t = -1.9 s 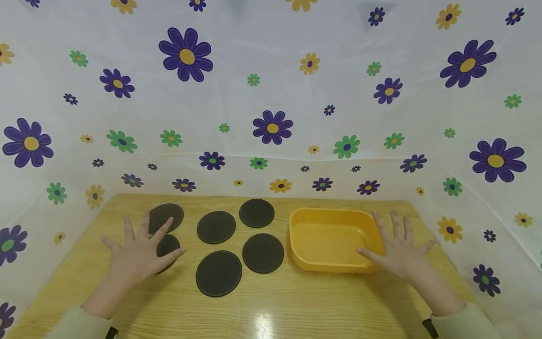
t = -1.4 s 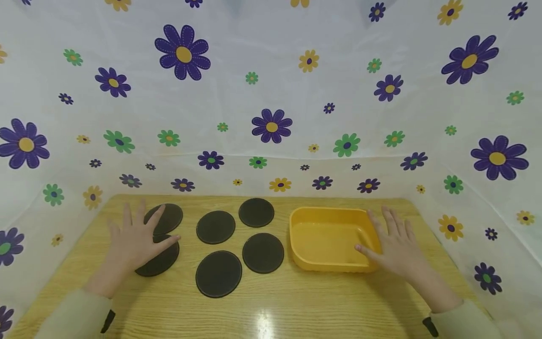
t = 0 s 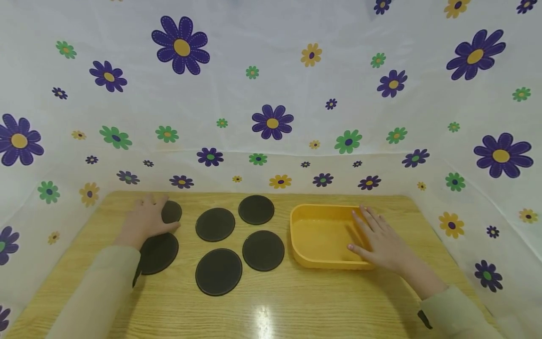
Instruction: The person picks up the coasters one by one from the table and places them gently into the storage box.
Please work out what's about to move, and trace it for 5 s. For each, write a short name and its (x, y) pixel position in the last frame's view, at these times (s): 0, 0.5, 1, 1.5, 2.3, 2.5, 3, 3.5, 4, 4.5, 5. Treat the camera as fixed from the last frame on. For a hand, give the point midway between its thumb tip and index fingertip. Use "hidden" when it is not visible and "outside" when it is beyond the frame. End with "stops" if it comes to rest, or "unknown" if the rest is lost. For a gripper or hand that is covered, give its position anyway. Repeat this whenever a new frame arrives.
black round coaster: (165, 214) (165, 215) (166, 212) (178, 211) (234, 208) (252, 210) (292, 217) (318, 229) (317, 235) (315, 240) (314, 239)
left hand: (178, 208) (179, 210) (181, 209) (193, 207) (247, 208) (263, 211) (303, 220) (328, 232) (328, 236) (326, 237) (324, 231)

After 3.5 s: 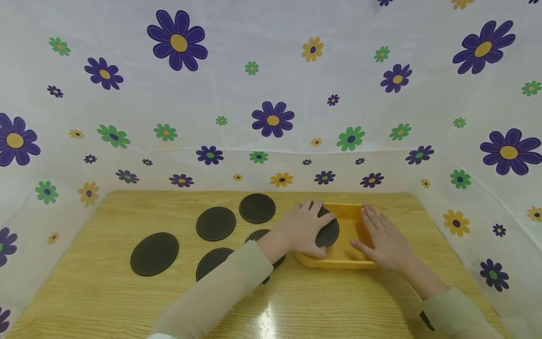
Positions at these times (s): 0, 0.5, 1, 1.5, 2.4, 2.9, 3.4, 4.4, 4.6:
black round coaster: (320, 228) (319, 234) (317, 240) stops
left hand: (330, 231) (330, 235) (328, 236) (326, 230) (283, 210) (271, 209) (272, 208) stops

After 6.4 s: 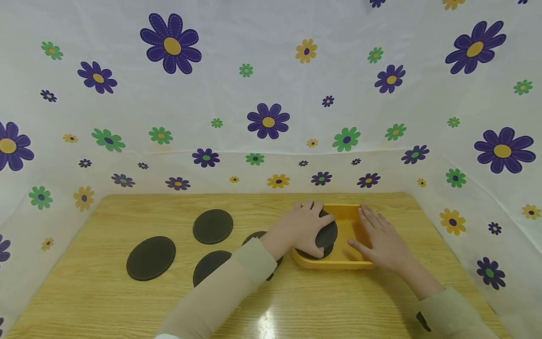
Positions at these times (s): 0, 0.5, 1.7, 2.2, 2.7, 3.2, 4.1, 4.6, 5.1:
black round coaster: (318, 230) (317, 238) (314, 242) stops
black round coaster: (262, 250) (262, 250) (262, 250) (262, 250) (262, 250) (263, 253) (263, 252) (263, 249) (265, 233)
left hand: (329, 232) (329, 239) (326, 233) (307, 234) (282, 237) (278, 252) (276, 253) (276, 252) (278, 234)

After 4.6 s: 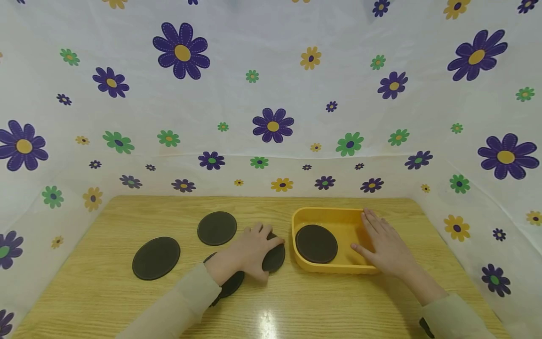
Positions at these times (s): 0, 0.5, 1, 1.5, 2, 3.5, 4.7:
black round coaster: (266, 251) (268, 235) (284, 223) (307, 225) (317, 233) (319, 244) (318, 242)
left hand: (279, 254) (281, 237) (295, 227) (317, 229) (328, 237) (329, 241) (274, 223)

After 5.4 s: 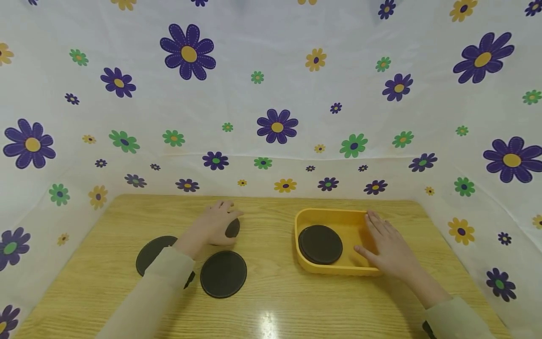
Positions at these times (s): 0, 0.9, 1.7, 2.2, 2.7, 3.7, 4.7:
black round coaster: (221, 228) (221, 226) (232, 225) (255, 218) (286, 217) (323, 234) (322, 242)
left hand: (243, 224) (236, 226) (248, 227) (270, 221) (298, 222) (334, 239) (332, 246)

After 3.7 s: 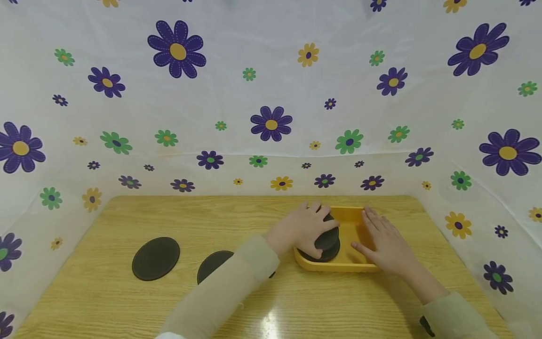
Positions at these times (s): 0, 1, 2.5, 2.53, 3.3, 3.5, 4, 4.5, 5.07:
left hand: (331, 236) (329, 243) (291, 247) (289, 248) (247, 266) (240, 271) stops

